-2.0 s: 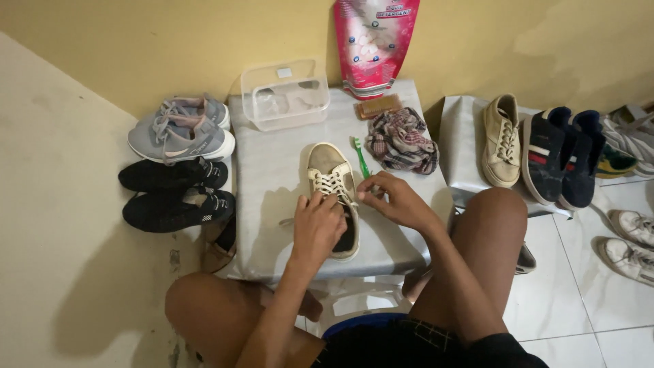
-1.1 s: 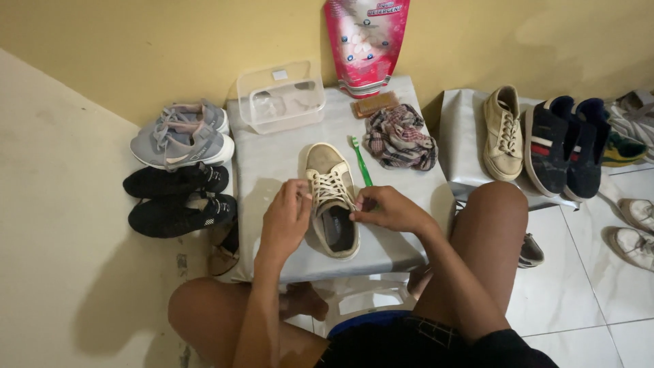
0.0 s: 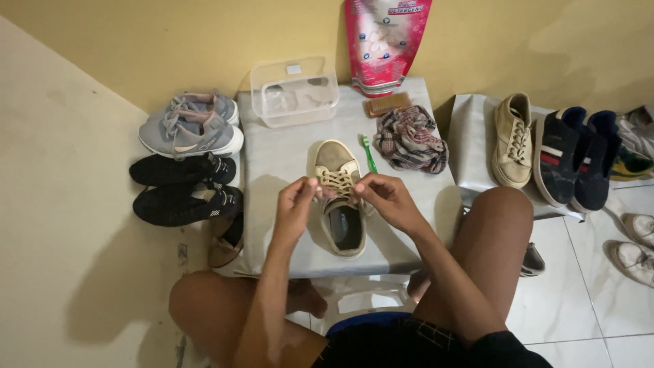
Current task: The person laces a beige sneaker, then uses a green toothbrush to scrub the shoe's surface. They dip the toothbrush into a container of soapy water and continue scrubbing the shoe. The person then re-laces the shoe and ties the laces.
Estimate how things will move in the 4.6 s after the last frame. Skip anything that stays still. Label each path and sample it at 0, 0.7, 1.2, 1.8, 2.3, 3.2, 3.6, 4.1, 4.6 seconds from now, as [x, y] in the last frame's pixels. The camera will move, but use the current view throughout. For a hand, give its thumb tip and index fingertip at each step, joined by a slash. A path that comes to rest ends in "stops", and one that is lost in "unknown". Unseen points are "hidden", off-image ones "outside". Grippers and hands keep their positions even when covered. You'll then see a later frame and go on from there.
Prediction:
left hand: [315, 180]/[325, 196] [327, 178]/[338, 178] [321, 181]/[331, 176] [325, 194]/[316, 185] [324, 186]/[322, 205] [321, 174]/[328, 182] [331, 182]/[325, 174] [332, 182]/[321, 182] [318, 180]/[317, 178]
right hand: [353, 188]/[351, 194] [345, 180]/[337, 172] [342, 185]/[340, 165] [343, 179]/[341, 178] [341, 179]/[339, 176] [338, 180]/[334, 176] [335, 181]/[332, 176] [340, 179]/[334, 183] [333, 193]/[337, 195]

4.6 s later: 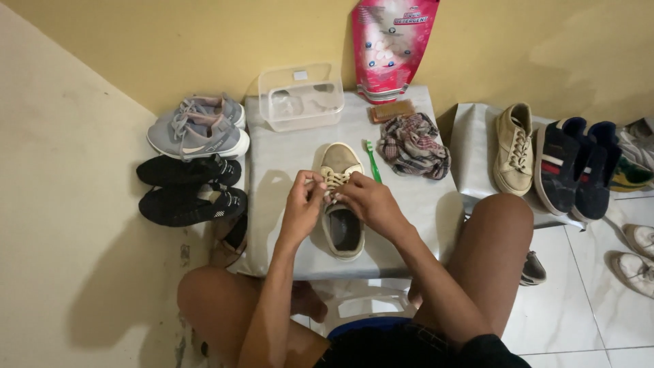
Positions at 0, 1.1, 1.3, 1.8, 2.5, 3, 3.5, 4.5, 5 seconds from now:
left hand: [322, 183]/[322, 181] [320, 192]/[321, 196] [313, 200]/[314, 204] [305, 203]/[309, 208] [327, 220]/[325, 189] [321, 223]/[324, 196] [319, 225]/[294, 190] [326, 232]/[323, 223] [331, 239]/[330, 229]
right hand: [337, 196]/[341, 197] [352, 189]/[352, 187] [362, 195]/[364, 194] [368, 193]/[367, 189] [358, 222]/[360, 181] [364, 223]/[361, 193] [350, 240]/[383, 218] [357, 230]/[366, 220] [363, 237]/[369, 215]

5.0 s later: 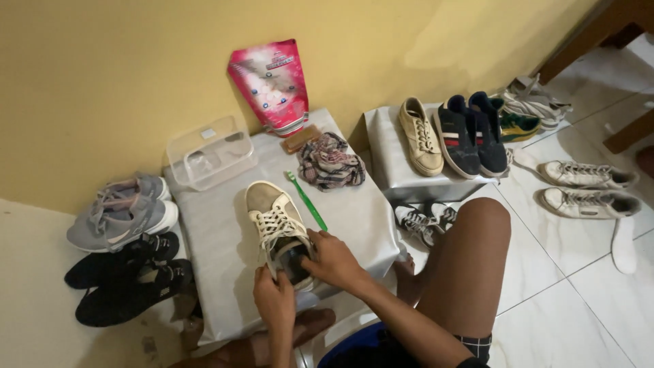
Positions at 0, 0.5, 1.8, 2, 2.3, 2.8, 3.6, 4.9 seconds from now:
beige sneaker with darker toe and white laces: [280, 233] [335, 186] [408, 142] [397, 140] [386, 141] [392, 133] stops
left hand: [278, 274]/[276, 264] [320, 227]/[321, 221] [423, 147]/[383, 155] [407, 144]/[372, 149] [395, 146]/[365, 146] [395, 143]/[373, 138] [429, 153]/[420, 146] [419, 162]/[407, 159]
right hand: [303, 261]/[305, 238] [370, 177]/[366, 175] [440, 157]/[458, 158] [423, 160]/[437, 156] [410, 159]/[423, 153] [405, 154]/[414, 157] [436, 161]/[438, 173] [427, 162]/[434, 161]

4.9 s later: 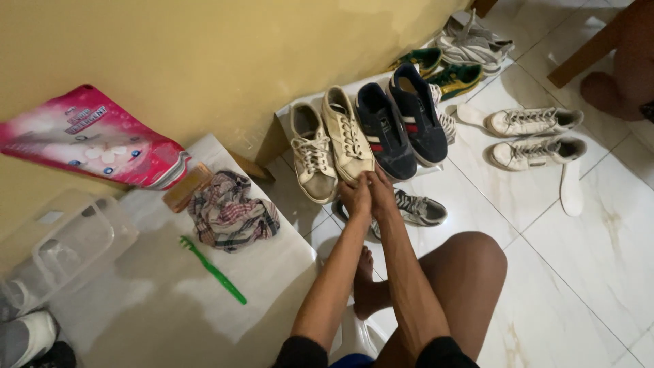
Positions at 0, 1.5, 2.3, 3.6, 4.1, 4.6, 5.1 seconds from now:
beige sneaker with darker toe and white laces: [313, 152] [314, 148] [275, 180] stops
cream sneaker with dark eyelets: [347, 136] [347, 138] [329, 152] [184, 334] [158, 347] [159, 334] [169, 327]
green toothbrush: [215, 270] [215, 270] [215, 270] [215, 270] [211, 269] [139, 272] [92, 243]
left hand: [351, 176]/[338, 173] [324, 178]/[300, 177] [357, 194]/[323, 189] [208, 346]/[203, 337] outside [115, 364]/[88, 354] [125, 357]/[102, 340]
right hand: [362, 170]/[372, 161] [363, 178]/[375, 162] [361, 190]/[360, 167] [228, 316]/[236, 290] [235, 277]/[241, 267] [186, 263]/[186, 252] [98, 223]/[102, 217]

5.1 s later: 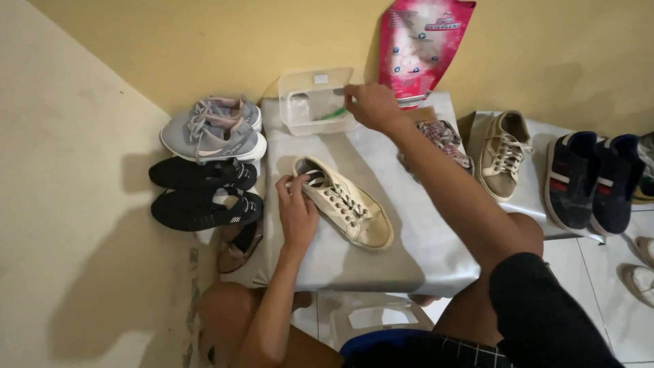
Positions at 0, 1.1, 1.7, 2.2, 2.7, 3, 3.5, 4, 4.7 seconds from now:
green toothbrush: [335, 112] [353, 92] [347, 109] [340, 99] [343, 90] [352, 105] [328, 111] [365, 104] [317, 93]
right hand: [347, 103]/[348, 101] [372, 73]/[372, 75] [357, 93]/[363, 87] [352, 84]/[358, 76] [359, 87]/[359, 84] [364, 88]/[367, 86] [333, 99]/[338, 96] [373, 81]/[375, 83] [329, 87]/[330, 81]

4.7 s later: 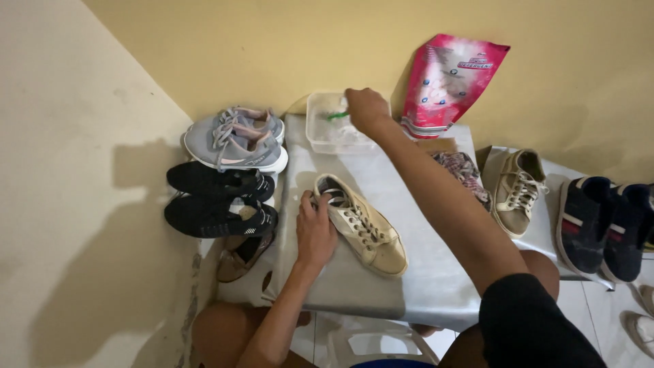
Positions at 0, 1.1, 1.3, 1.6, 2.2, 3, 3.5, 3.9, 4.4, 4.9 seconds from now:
cream sneaker with dark eyelets: [361, 225] [361, 225] [361, 226] [360, 226] [361, 228] [365, 233] [364, 231] [380, 233] [379, 237] [357, 239]
green toothbrush: [340, 114] [351, 121] [365, 118] [388, 125] [401, 135] [391, 145] [413, 194] [426, 212] [419, 216] [415, 217]
left hand: [326, 223]/[330, 195] [331, 229]/[331, 197] [335, 229]/[331, 200] [337, 231]/[329, 209] [340, 243]/[335, 215] [373, 232]/[349, 222] [365, 225]/[353, 229] [371, 228]/[356, 227] [368, 230]/[363, 216] [356, 202]/[353, 204]
right hand: [351, 110]/[352, 103] [363, 116]/[367, 115] [382, 117]/[386, 117] [403, 129]/[411, 132] [421, 142]/[424, 145] [411, 151]/[412, 159] [435, 207]/[428, 209] [444, 230]/[432, 230] [440, 230]/[428, 233] [433, 230]/[425, 233]

